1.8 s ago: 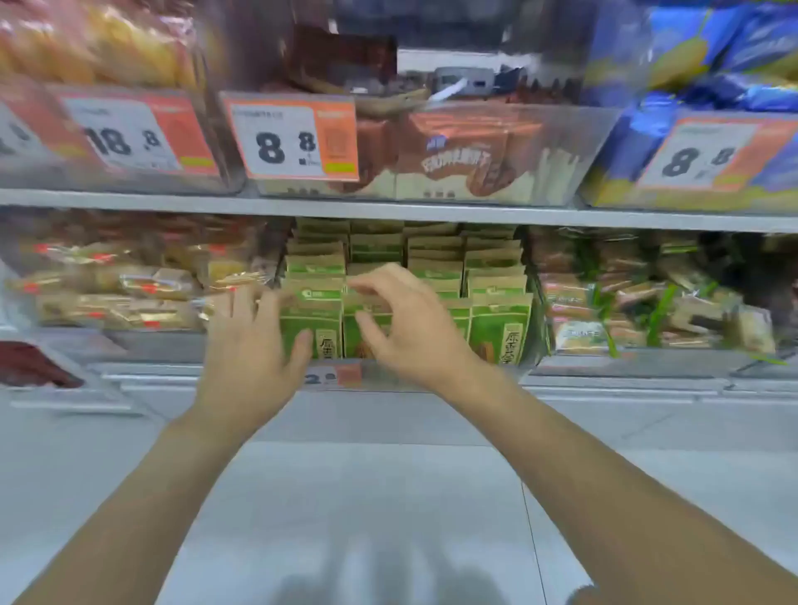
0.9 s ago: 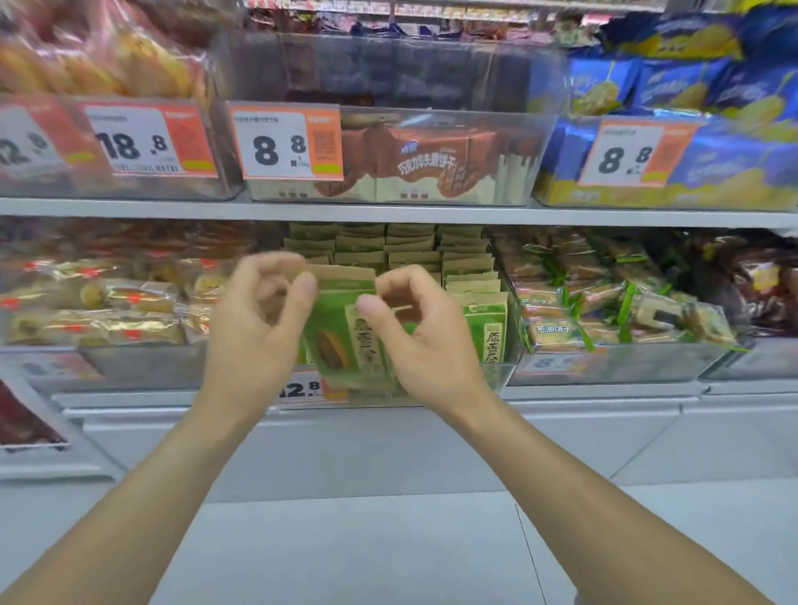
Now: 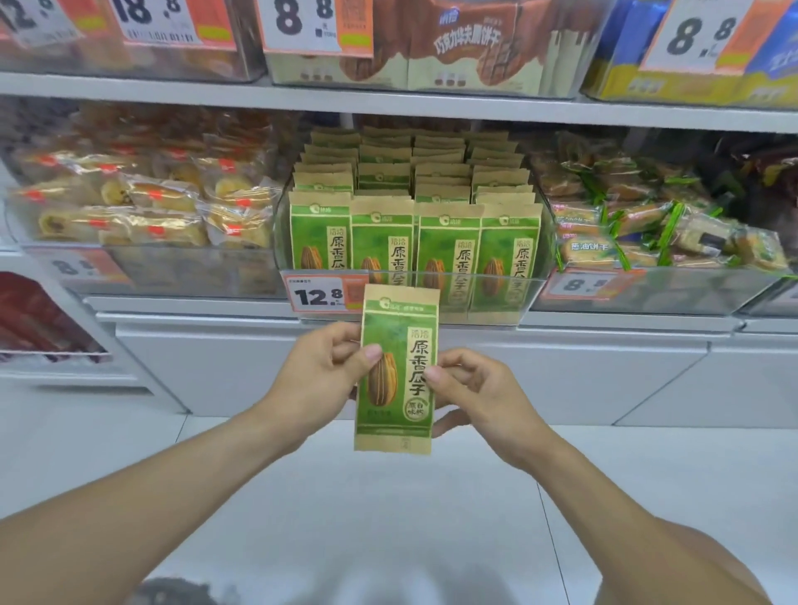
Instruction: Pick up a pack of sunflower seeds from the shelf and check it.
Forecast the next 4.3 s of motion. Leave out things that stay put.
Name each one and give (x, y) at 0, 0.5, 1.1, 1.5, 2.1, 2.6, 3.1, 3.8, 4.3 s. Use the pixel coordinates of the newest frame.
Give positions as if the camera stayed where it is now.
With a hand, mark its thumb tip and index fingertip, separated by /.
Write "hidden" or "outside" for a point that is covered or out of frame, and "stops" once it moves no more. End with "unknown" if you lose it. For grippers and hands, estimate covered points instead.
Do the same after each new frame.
green sunflower seed pack: (398, 368) (413, 318) (432, 338) (476, 339) (371, 348) (384, 349) (455, 286) (448, 279) (423, 289)
left hand: (377, 347)/(382, 341) (378, 368)/(381, 335) (396, 335)/(399, 328) (461, 315)/(454, 313) (348, 287)/(357, 320) (349, 287)/(360, 316) (464, 352)/(454, 367) (447, 339)/(442, 349) (444, 312)/(424, 298)
right hand: (428, 370)/(424, 372) (437, 328)/(441, 319) (481, 381)/(449, 314) (497, 344)/(491, 285) (371, 300)/(367, 308) (378, 283)/(358, 352) (461, 234)/(438, 263) (470, 346)/(438, 251) (435, 358)/(429, 246)

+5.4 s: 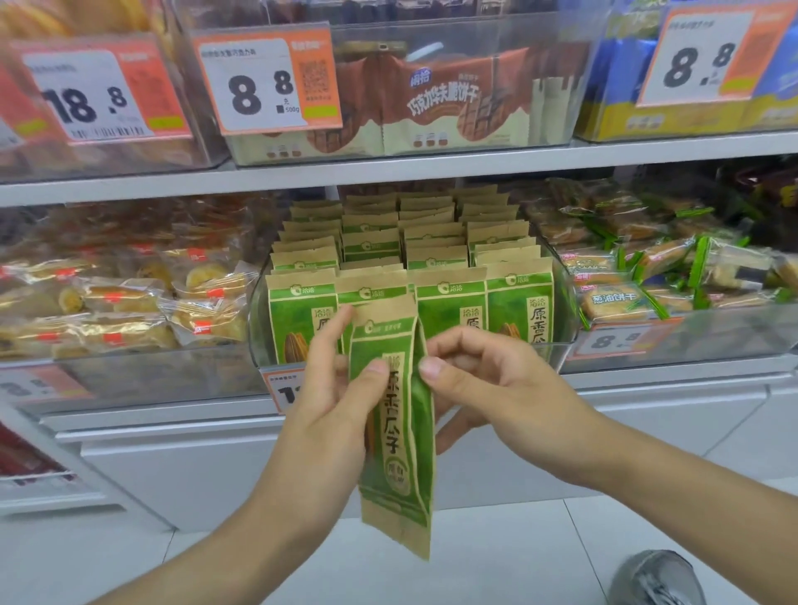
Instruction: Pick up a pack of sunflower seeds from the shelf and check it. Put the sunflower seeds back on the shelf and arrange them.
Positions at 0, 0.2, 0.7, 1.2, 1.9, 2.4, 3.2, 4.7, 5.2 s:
green sunflower seed pack: (395, 424) (395, 447) (396, 440) (358, 402) (379, 411) (386, 379) (387, 353) (366, 299) (295, 348)
left hand: (398, 355)/(365, 297) (401, 346)/(383, 313) (386, 348)/(426, 373) (331, 315)/(359, 325) (361, 330)/(401, 331) (349, 332)/(367, 358) (341, 348)/(354, 355) (300, 326)/(303, 284) (268, 330)/(256, 294)
right hand: (427, 370)/(416, 371) (408, 379)/(408, 384) (401, 378)/(396, 390) (384, 491)/(356, 389) (362, 554)/(388, 315) (405, 415)/(430, 301) (435, 441)/(423, 333) (375, 329)/(391, 280) (309, 331)/(310, 301)

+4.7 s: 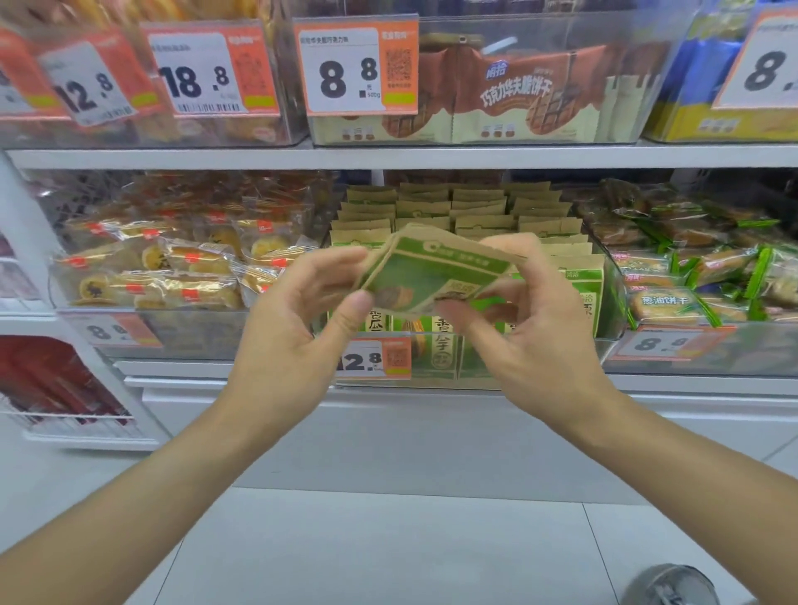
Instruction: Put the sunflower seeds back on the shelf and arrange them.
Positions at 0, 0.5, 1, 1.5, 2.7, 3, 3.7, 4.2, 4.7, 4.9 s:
green sunflower seed pack: (430, 274) (354, 318) (349, 326) (352, 326) stops
green sunflower seed pack: (358, 290) (358, 290) (358, 290) (359, 272) (503, 520) (464, 520) (469, 432) (484, 434) (481, 451) (477, 458)
left hand: (370, 293)/(374, 255) (332, 298)/(324, 263) (313, 287)/(314, 276) (319, 295)/(324, 289) (444, 438)/(438, 447) (450, 436)/(460, 433) (447, 431)/(447, 428) (465, 422)/(454, 407) (451, 394)/(451, 412) (439, 392)/(446, 417)
right hand: (436, 302)/(460, 256) (367, 302)/(370, 276) (358, 293)/(369, 290) (363, 278)/(367, 246) (494, 418)/(507, 434) (469, 422)/(481, 433) (506, 519)/(473, 425) (537, 534)/(489, 426) (505, 446)/(500, 367) (504, 449)/(507, 357)

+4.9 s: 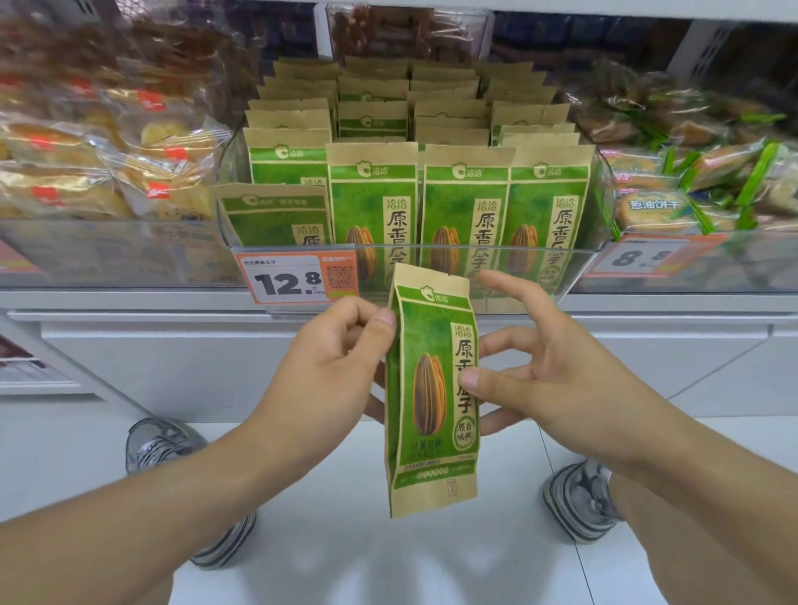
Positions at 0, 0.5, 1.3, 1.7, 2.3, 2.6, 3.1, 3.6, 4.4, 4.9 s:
green sunflower seed pack: (433, 389) (456, 464) (450, 435) (426, 378) (422, 388) (417, 390) (435, 397) (431, 392) (433, 444) (390, 381)
left hand: (389, 315)/(396, 345) (433, 375)/(422, 398) (448, 466)/(435, 484) (403, 404)/(387, 429) (411, 422)/(398, 441) (416, 417)/(402, 422) (400, 423)/(402, 401) (393, 380)/(405, 322) (441, 389)/(454, 394) (399, 331)/(399, 342)
right hand: (464, 378)/(472, 273) (446, 354)/(420, 362) (448, 328)/(437, 348) (415, 474)/(433, 328) (429, 468)/(419, 334) (407, 478)/(420, 331) (437, 387)/(442, 343) (451, 357)/(469, 355) (440, 364)/(426, 391) (412, 435)/(410, 397)

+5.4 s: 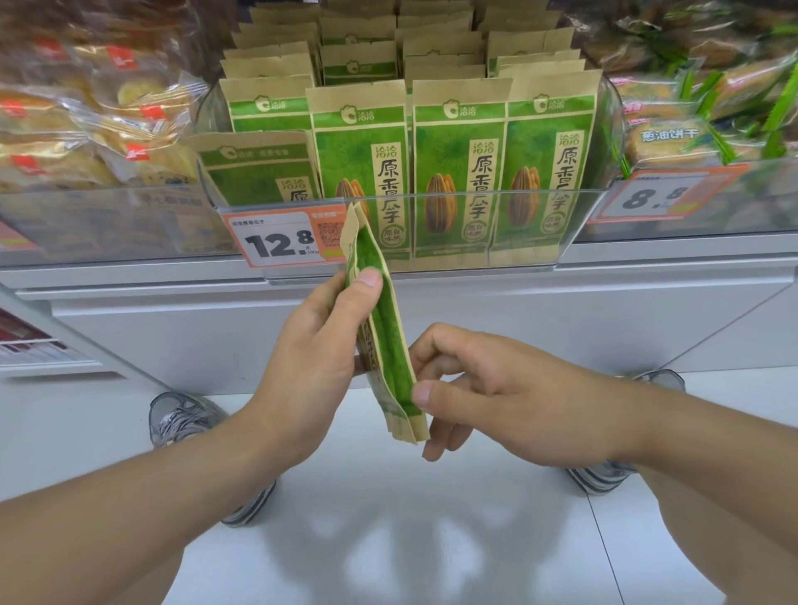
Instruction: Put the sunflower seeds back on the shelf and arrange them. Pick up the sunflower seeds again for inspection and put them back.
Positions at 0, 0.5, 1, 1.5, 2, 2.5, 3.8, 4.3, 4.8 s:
green sunflower seed pack: (262, 187) (262, 187) (262, 187) (262, 187) (262, 187) (262, 187) (280, 192) (255, 181) (277, 193)
green sunflower seed pack: (383, 324) (386, 325) (399, 348) (419, 324) (431, 310) (438, 315) (235, 20) (228, 109) (250, 130)
left hand: (375, 275)/(397, 298) (385, 273)/(397, 291) (356, 276)/(427, 310) (383, 321)/(408, 312) (407, 382)/(408, 356) (415, 364)/(375, 288) (249, 176)/(230, 125) (211, 149)/(164, 79) (232, 159)/(229, 141)
right hand: (415, 388)/(413, 387) (422, 384)/(412, 389) (405, 413)/(409, 331) (452, 385)/(453, 341) (464, 372)/(453, 315) (490, 391)/(448, 301) (281, 23)/outside (247, 107)/(259, 110) (264, 106)/(261, 73)

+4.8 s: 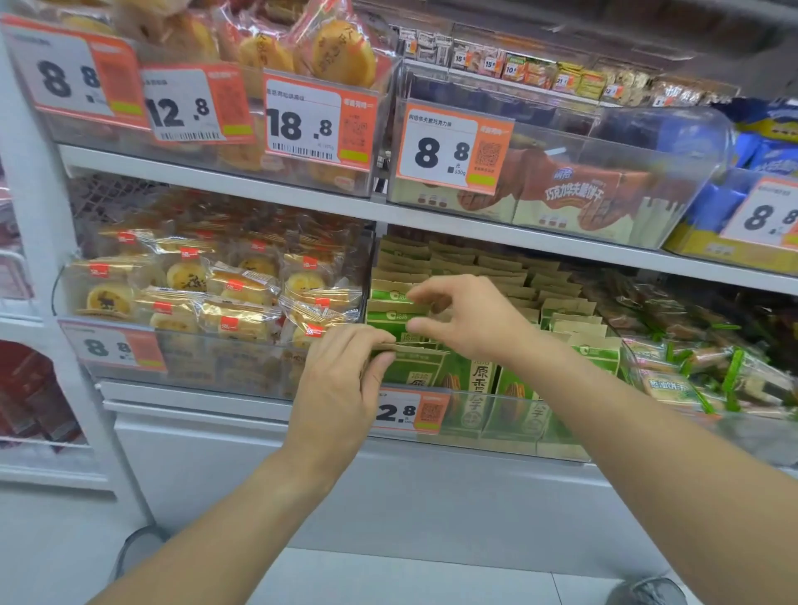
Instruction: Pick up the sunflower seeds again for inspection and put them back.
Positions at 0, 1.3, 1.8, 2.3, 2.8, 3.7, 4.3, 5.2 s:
green sunflower seed pack: (397, 312) (398, 307) (459, 258) (570, 479) (530, 599) (493, 516) (477, 504) (489, 513)
left hand: (387, 353)/(390, 342) (384, 362)/(392, 331) (407, 361)/(390, 325) (505, 415)/(498, 411) (508, 538)/(494, 547) (495, 548)/(472, 503) (472, 529)/(460, 492) (458, 456)/(459, 477)
right hand: (408, 319)/(405, 295) (406, 283)/(414, 281) (513, 241)/(514, 241) (612, 399)/(604, 403) (526, 498)/(537, 506) (527, 531)/(510, 531) outside/(494, 516) (514, 498)/(504, 477)

